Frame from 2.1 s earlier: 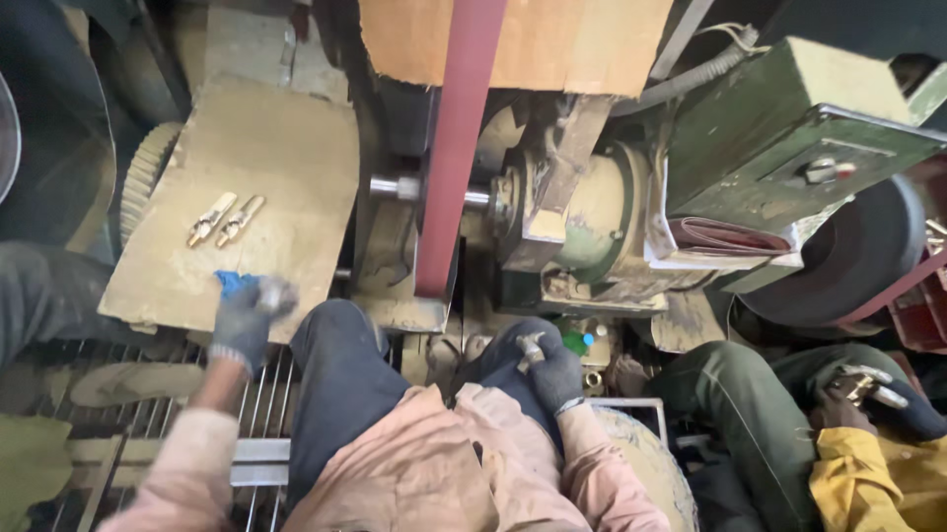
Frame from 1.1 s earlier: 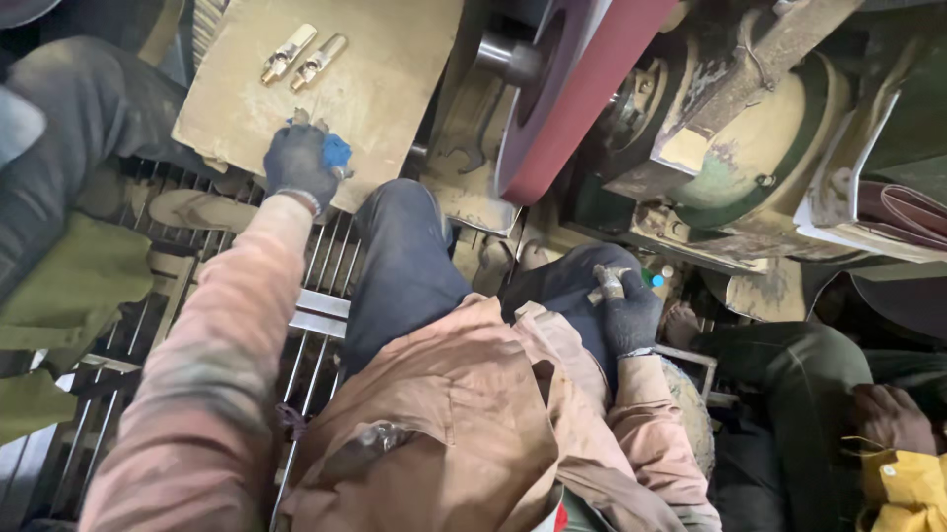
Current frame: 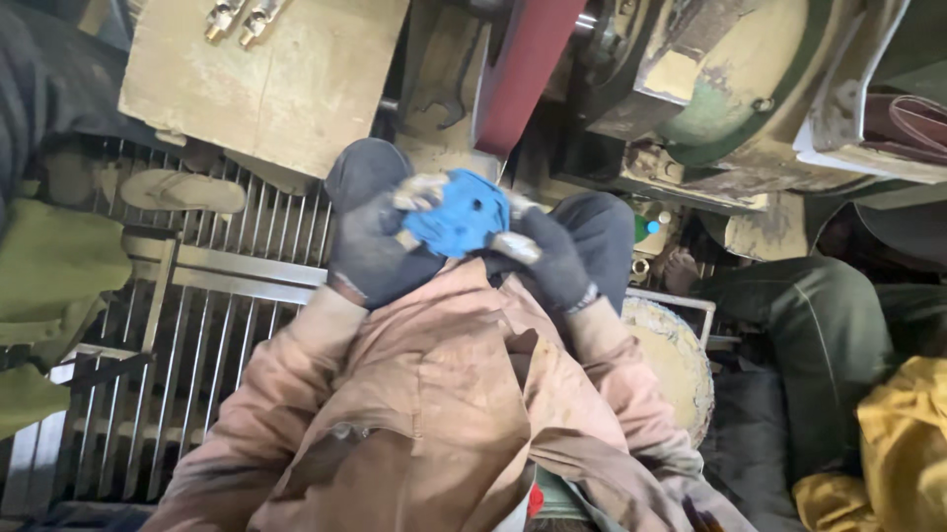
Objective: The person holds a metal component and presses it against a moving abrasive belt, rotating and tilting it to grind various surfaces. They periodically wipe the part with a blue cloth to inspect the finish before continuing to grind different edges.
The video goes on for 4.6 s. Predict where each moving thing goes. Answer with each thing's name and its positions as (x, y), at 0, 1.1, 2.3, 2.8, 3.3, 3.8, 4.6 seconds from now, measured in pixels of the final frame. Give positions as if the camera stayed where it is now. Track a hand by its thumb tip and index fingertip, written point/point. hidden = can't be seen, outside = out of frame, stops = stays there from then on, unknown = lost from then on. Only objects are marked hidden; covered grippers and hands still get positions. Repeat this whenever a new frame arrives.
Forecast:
blue cloth: (457, 214) (288, 182) hidden (259, 71) (357, 219) (400, 230) (463, 225)
brass tap body: (259, 18) (259, 18) outside (270, 53) (381, 178) (489, 251) (497, 226)
left hand: (429, 232)/(426, 209) (314, 180)/(278, 168) (261, 23)/(240, 2) (277, 83)/(250, 64) (380, 208)/(367, 186) (421, 232)/(414, 204) (485, 232)/(479, 210)
right hand: (501, 235)/(501, 220) (585, 216)/(586, 198) (579, 200)/(578, 190) (579, 200)/(578, 188) (487, 247)/(483, 206) (481, 283)/(477, 253) (492, 263)/(501, 236)

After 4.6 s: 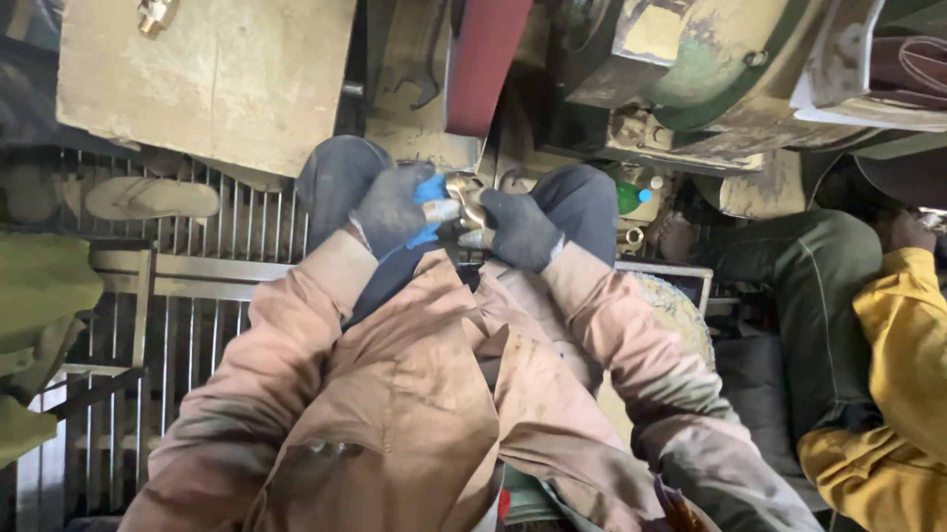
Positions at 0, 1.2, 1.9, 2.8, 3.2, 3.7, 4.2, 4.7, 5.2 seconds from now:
blue cloth: (428, 204) (425, 189) (426, 189) (428, 184) (422, 186) (418, 188) (416, 188) (399, 199) (395, 164)
brass tap body: (468, 202) (462, 181) (473, 165) (475, 147) (470, 144) (467, 142) (460, 148) (460, 175) (446, 148)
left hand: (455, 209)/(448, 187) (452, 160)/(453, 167) (453, 158)/(455, 162) (449, 153)/(455, 160) (445, 155)/(449, 154) (438, 162)/(442, 149) (435, 154)/(440, 157) (419, 186)/(420, 163) (411, 121)/(412, 121)
right hand: (466, 241)/(474, 212) (456, 209)/(457, 200) (475, 196)/(488, 177) (503, 145)/(494, 146) (496, 146)/(493, 130) (486, 147)/(485, 121) (486, 140)/(481, 135) (478, 203)/(482, 165) (463, 162)/(460, 158)

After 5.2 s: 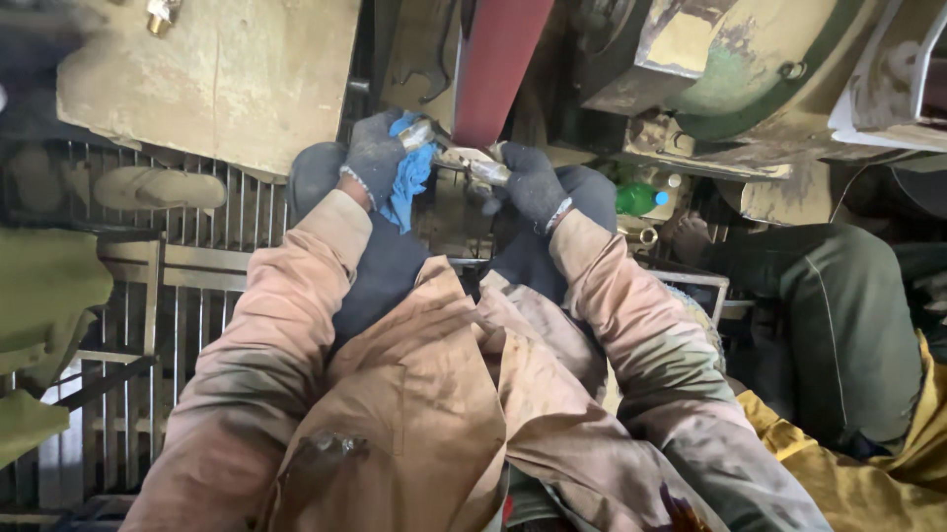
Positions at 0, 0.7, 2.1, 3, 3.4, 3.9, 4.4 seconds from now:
blue cloth: (410, 170) (414, 180) (416, 211) (441, 226) (438, 228) (433, 229) (313, 184)
brass tap body: (463, 157) (462, 158) (477, 204) (645, 366) (684, 380) hidden hidden
left hand: (428, 126)/(428, 125) (421, 136)/(422, 133) (431, 198)/(439, 174) (460, 215)/(465, 204) (456, 213)/(461, 206) (449, 212)/(457, 200) (335, 169)/(324, 145)
right hand: (479, 168)/(476, 164) (490, 173)/(477, 165) (491, 241)/(493, 217) (631, 393)/(636, 396) (574, 345)/(615, 306) (611, 385)/(608, 384) (576, 312)/(599, 279)

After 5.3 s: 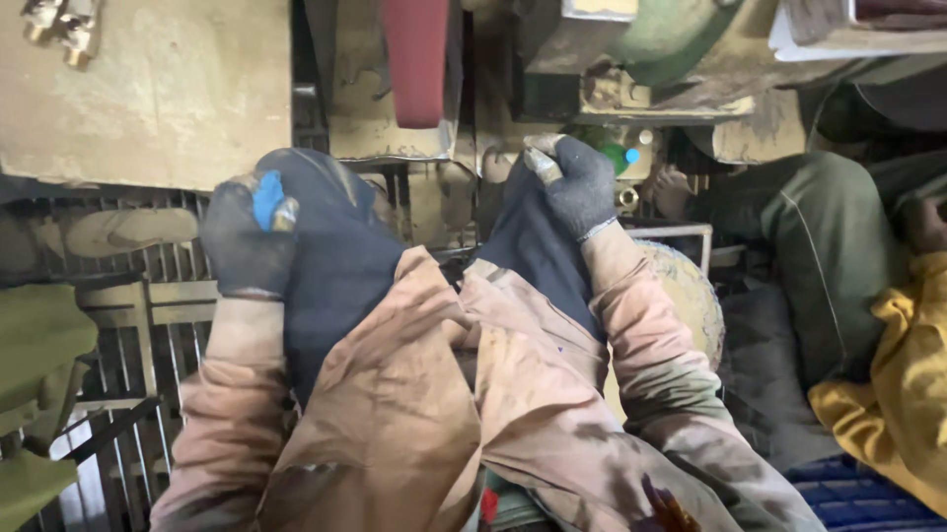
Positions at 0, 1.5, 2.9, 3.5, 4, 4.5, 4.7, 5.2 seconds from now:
blue cloth: (268, 199) (197, 191) (332, 241) (402, 189) (403, 187) (409, 184) stops
brass tap body: (80, 28) (161, 130) (448, 223) (428, 168) (426, 178) (434, 169) (439, 176) (441, 161)
left hand: (291, 202)/(270, 176) (186, 161)/(171, 163) (355, 242)/(344, 212) (430, 170)/(421, 157) (428, 164)/(429, 153) (425, 165)/(425, 160) (426, 158)/(427, 155) (425, 153)/(427, 162)
right hand: (530, 158)/(534, 144) (506, 143)/(507, 132) (453, 245)/(469, 221) (432, 197)/(445, 171) (422, 215)/(421, 193) (438, 205)/(448, 186) (436, 188)/(432, 193) (446, 178)/(450, 186)

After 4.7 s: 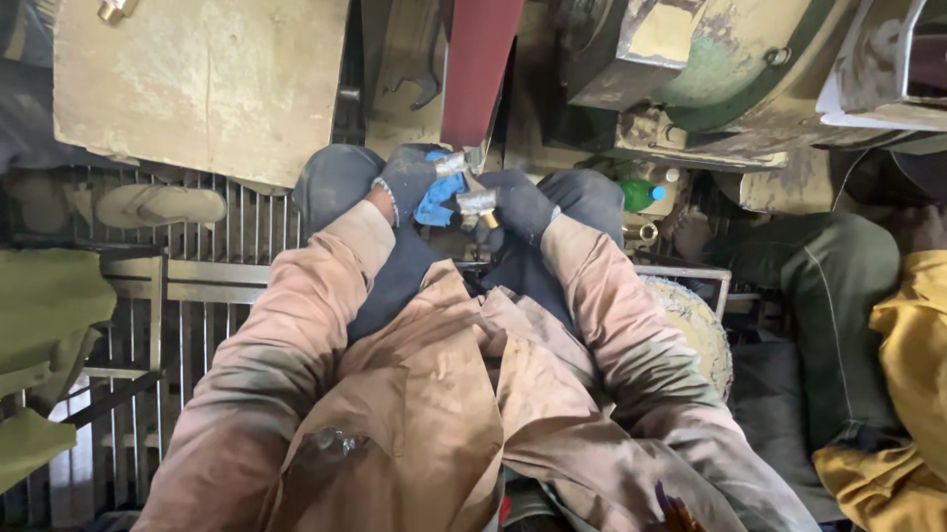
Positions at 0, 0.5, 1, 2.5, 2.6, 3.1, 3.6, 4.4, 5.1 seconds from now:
blue cloth: (440, 189) (441, 188) (308, 194) (432, 170) (433, 167) (428, 169) (424, 169) (413, 170) (406, 148)
brass tap body: (476, 189) (481, 177) (495, 200) (481, 148) (486, 145) (478, 144) (470, 147) (464, 152) (456, 155)
left hand: (460, 166)/(461, 164) (460, 162)/(461, 170) (350, 210)/(300, 156) (451, 157)/(459, 147) (449, 157)/(457, 146) (444, 156)/(453, 150) (437, 155)/(445, 145) (427, 160)/(431, 139) (416, 134)/(418, 123)
right hand: (466, 197)/(461, 202) (478, 189)/(480, 197) (495, 227)/(509, 206) (501, 154)/(500, 129) (507, 154)/(507, 133) (499, 150)/(499, 127) (491, 145)/(489, 129) (484, 162)/(480, 142) (474, 163)/(466, 160)

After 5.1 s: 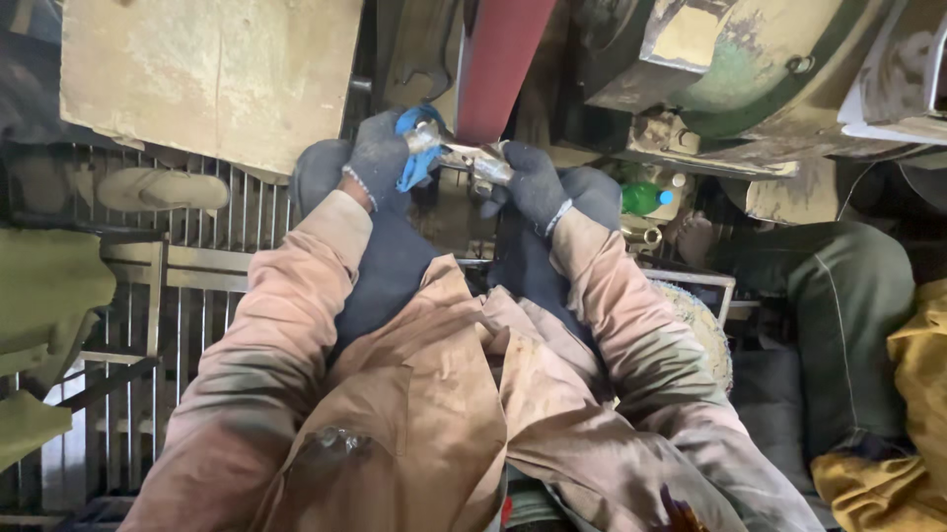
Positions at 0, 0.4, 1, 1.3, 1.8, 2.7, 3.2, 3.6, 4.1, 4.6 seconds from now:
blue cloth: (419, 148) (420, 146) (422, 151) (420, 151) (416, 165) (439, 205) (423, 199) (302, 133) (246, 147) (151, 19)
brass tap body: (469, 157) (467, 150) (469, 150) (464, 149) (463, 165) (682, 339) (651, 358) hidden hidden hidden
left hand: (430, 134)/(432, 123) (431, 126)/(434, 117) (427, 134)/(431, 118) (433, 138)/(433, 119) (430, 150)/(435, 128) (453, 200)/(444, 172) (437, 188)/(438, 169) (294, 104)/(307, 101) (255, 134)/(241, 120) (178, 33)/(149, 19)
right hand: (487, 165)/(478, 161) (487, 162)/(480, 154) (489, 167)/(483, 158) (478, 172)/(483, 155) (488, 195)/(479, 185) (684, 355)/(674, 355) (664, 343)/(675, 348) (626, 241)/(635, 221) (526, 176)/(532, 161) (528, 171)/(535, 156)

